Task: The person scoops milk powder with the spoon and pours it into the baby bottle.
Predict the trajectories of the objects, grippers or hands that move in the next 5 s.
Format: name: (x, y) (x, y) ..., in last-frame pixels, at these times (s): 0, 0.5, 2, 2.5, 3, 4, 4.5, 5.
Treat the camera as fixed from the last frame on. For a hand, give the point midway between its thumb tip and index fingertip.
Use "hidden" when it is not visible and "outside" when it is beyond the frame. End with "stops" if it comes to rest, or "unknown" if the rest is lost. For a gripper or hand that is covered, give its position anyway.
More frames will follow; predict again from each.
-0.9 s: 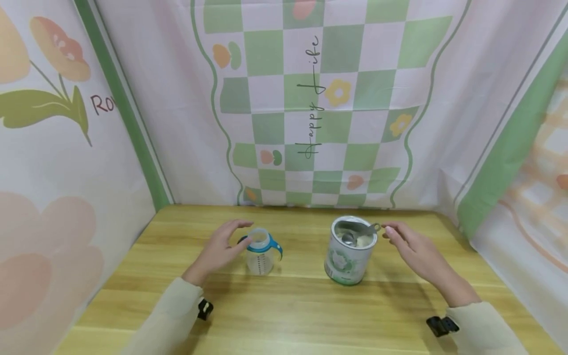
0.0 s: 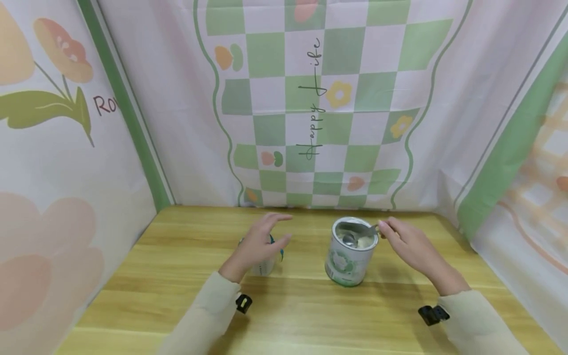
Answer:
metal measuring spoon: (361, 234) (361, 235) (358, 230) (357, 233) (353, 234) (348, 236) (348, 235) (355, 234)
left hand: (304, 226) (331, 231) (364, 233) stops
right hand: (391, 229) (386, 227) (383, 230) (379, 232) (373, 234) (364, 237) (369, 232) (380, 232)

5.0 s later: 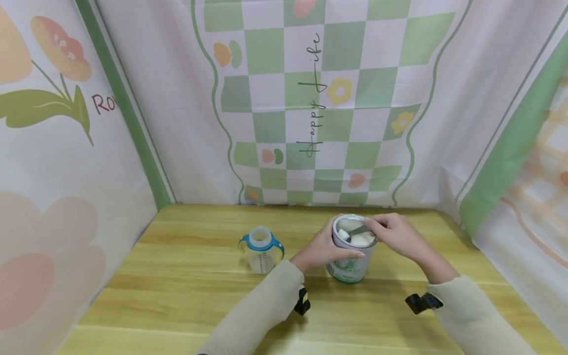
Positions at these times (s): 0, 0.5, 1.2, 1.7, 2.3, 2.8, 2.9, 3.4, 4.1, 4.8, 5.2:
metal measuring spoon: (356, 232) (361, 231) (364, 228) (367, 226) (360, 218) (349, 216) (345, 216) (329, 214) (296, 215) (281, 220) (274, 228)
left hand: (367, 233) (367, 233) (367, 233) (366, 232) (364, 229) (349, 222) (345, 221) (321, 215) (285, 228) (276, 239) (275, 238)
right hand: (381, 230) (387, 230) (392, 227) (398, 224) (391, 218) (379, 215) (377, 215) (359, 212) (326, 213) (308, 219) (301, 228)

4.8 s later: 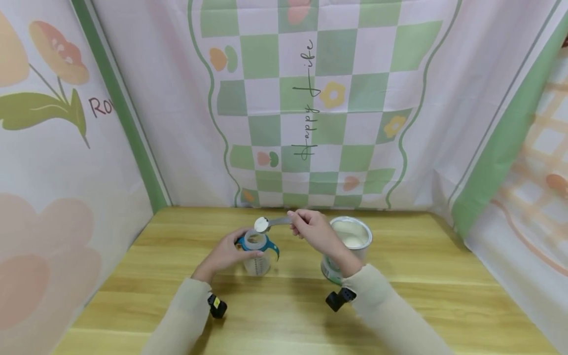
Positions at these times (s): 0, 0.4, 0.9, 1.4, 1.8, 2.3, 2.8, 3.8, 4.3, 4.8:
metal measuring spoon: (275, 222) (269, 229) (267, 233) (265, 236) (264, 237) (265, 239) (264, 239) (264, 233) (270, 227) (282, 225)
right hand: (302, 221) (295, 229) (289, 234) (286, 240) (284, 244) (287, 248) (288, 248) (288, 240) (295, 229) (308, 226)

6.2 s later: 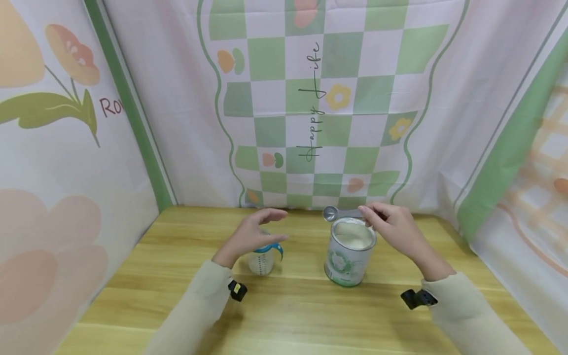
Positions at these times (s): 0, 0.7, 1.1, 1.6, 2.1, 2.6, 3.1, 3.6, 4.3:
metal measuring spoon: (344, 214) (359, 218) (360, 226) (358, 232) (358, 235) (352, 234) (354, 239) (354, 241) (358, 234)
left hand: (299, 225) (330, 230) (343, 234) (353, 234) (364, 234) stops
right hand: (375, 218) (389, 219) (388, 224) (383, 229) (378, 231) (372, 235) (370, 239) (373, 239) (384, 235)

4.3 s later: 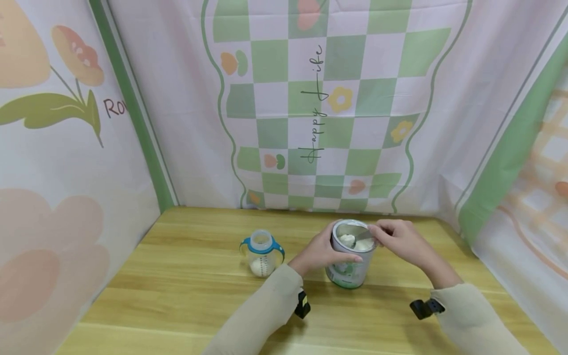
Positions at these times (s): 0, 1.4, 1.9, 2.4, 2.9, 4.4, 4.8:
metal measuring spoon: (359, 236) (366, 237) (366, 238) (365, 233) (364, 228) (329, 219) (308, 221)
left hand: (367, 239) (365, 238) (365, 238) (366, 238) (358, 233) (315, 220) (299, 225)
right hand: (386, 236) (396, 234) (396, 235) (396, 231) (394, 226) (360, 219) (337, 219)

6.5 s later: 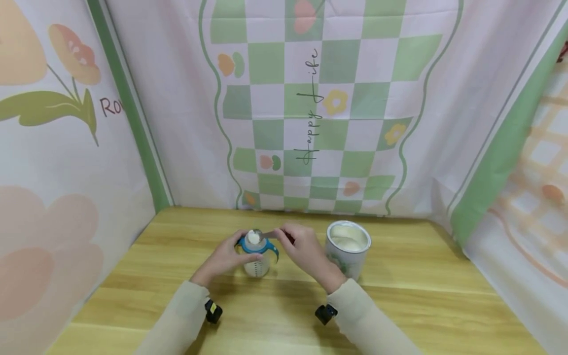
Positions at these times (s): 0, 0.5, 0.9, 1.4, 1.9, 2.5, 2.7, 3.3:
right hand: (287, 235) (285, 243) (285, 248) (287, 249) (286, 248) (288, 248) (287, 244) (292, 234)

